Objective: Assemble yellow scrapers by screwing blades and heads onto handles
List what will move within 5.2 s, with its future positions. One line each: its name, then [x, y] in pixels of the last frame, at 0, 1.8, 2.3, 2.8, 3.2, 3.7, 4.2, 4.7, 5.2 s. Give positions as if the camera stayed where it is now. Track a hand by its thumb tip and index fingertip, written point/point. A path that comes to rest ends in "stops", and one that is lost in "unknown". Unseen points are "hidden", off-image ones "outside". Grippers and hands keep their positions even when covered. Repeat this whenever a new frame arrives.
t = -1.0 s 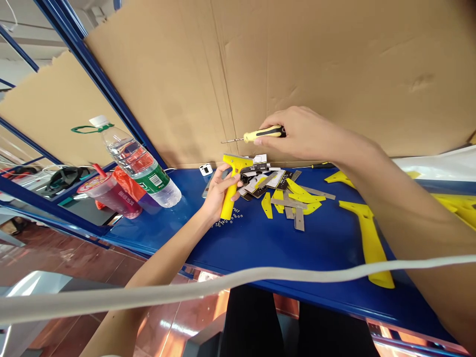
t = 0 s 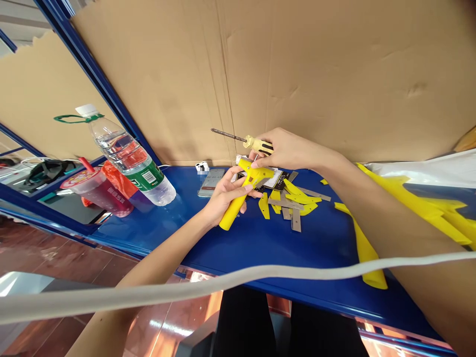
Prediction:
yellow scraper with blade: [241, 192] [239, 193] [235, 190] [227, 185] [216, 174] [218, 178] [217, 175] [221, 174] [268, 195]
black and yellow screwdriver: [248, 142] hidden hidden [254, 148] [249, 147] [245, 147] [246, 144] [260, 156] [322, 156]
left hand: [255, 187]/[245, 171] [252, 185]/[243, 171] [247, 184]/[234, 170] [239, 178]/[222, 166] [229, 166]/[208, 159] [230, 169]/[210, 160] [228, 165]/[206, 158] [235, 170]/[213, 163] [288, 188]/[267, 172]

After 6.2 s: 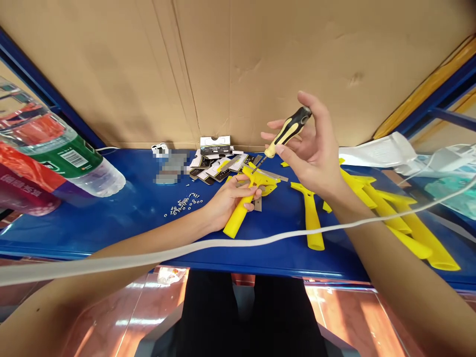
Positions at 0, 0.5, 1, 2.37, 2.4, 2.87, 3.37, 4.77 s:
black and yellow screwdriver: [277, 143] [279, 145] [280, 143] [283, 145] [283, 145] [291, 144] hidden [330, 121]
left hand: [261, 192]/[253, 179] [259, 191]/[246, 177] [257, 188]/[243, 174] [257, 193]/[248, 176] [257, 193]/[248, 176] [257, 192]/[249, 174] [260, 192]/[253, 172] [265, 196]/[261, 180]
right hand: [268, 148]/[293, 98] [269, 148]/[291, 108] [271, 146]/[298, 104] [274, 148]/[294, 104] stops

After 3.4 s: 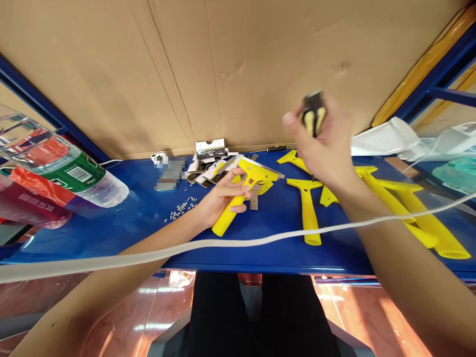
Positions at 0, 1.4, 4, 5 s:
black and yellow screwdriver: hidden [309, 117] [269, 146] [268, 149]
left hand: [252, 192]/[245, 173] [257, 196]/[254, 180] [253, 196]/[251, 179] [251, 194]/[246, 179]

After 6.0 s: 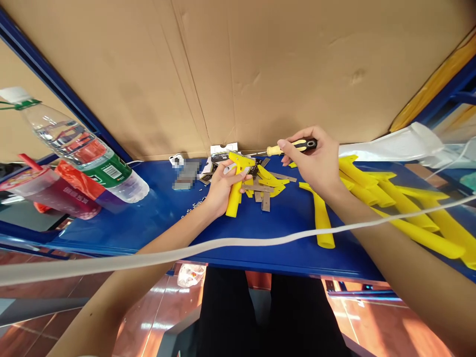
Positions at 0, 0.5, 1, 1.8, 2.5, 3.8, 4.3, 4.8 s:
yellow scraper with blade: [237, 183] [244, 192] [248, 196] [247, 199] [183, 168] [207, 183] stops
black and yellow screwdriver: [281, 149] [288, 142] [282, 157] [280, 161] [243, 182] [268, 149] [258, 172] [251, 179]
left hand: [251, 174]/[235, 163] [259, 182]/[256, 172] [262, 188]/[264, 178] [264, 194]/[256, 182] [189, 165]/[181, 152] [214, 176]/[213, 163] [212, 171]/[207, 163] [213, 174]/[208, 164]
right hand: [275, 142]/[292, 143] [273, 143]/[283, 154] [261, 171]/[275, 171] [269, 175]/[276, 174] [241, 183]/[246, 182] [267, 148]/[279, 145] [257, 171]/[261, 168] [253, 179]/[253, 175]

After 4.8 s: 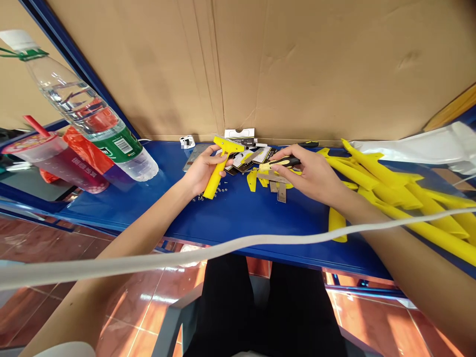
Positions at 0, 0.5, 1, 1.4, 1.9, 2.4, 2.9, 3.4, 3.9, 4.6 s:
yellow scraper with blade: [219, 168] [220, 168] [220, 167] [224, 175] [225, 177] stops
black and yellow screwdriver: [271, 167] [270, 167] [272, 164] [292, 145] [297, 144] [291, 149] [292, 149] [291, 151] stops
left hand: [230, 158]/[224, 147] [230, 156]/[224, 147] [231, 156]/[225, 148] [234, 166]/[239, 156] [236, 168]/[239, 161] [236, 168]/[240, 160] [236, 168]/[239, 159] [238, 170]/[240, 163] [238, 171]/[241, 164] [243, 173]/[241, 164]
right hand: [273, 167]/[273, 162] [271, 167]/[273, 163] [275, 165]/[275, 160] [294, 143]/[301, 138] [299, 140]/[307, 137] [293, 145]/[300, 143] [292, 146]/[300, 143] [292, 151]/[297, 146] [294, 154]/[296, 145] [294, 155]/[296, 147]

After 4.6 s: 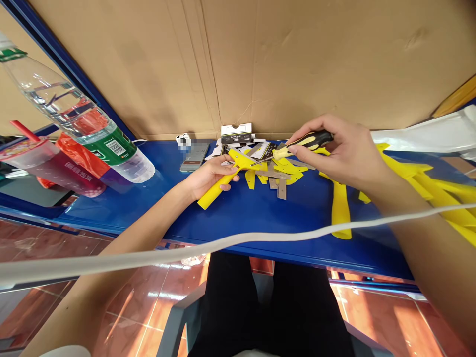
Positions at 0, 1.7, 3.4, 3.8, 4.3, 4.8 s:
yellow scraper with blade: [225, 178] [250, 188] [247, 184] stops
black and yellow screwdriver: [289, 150] hidden [300, 143] [305, 141] [302, 141] [300, 142]
left hand: [240, 171]/[238, 162] [269, 175]/[261, 165] [264, 173]/[258, 162] stops

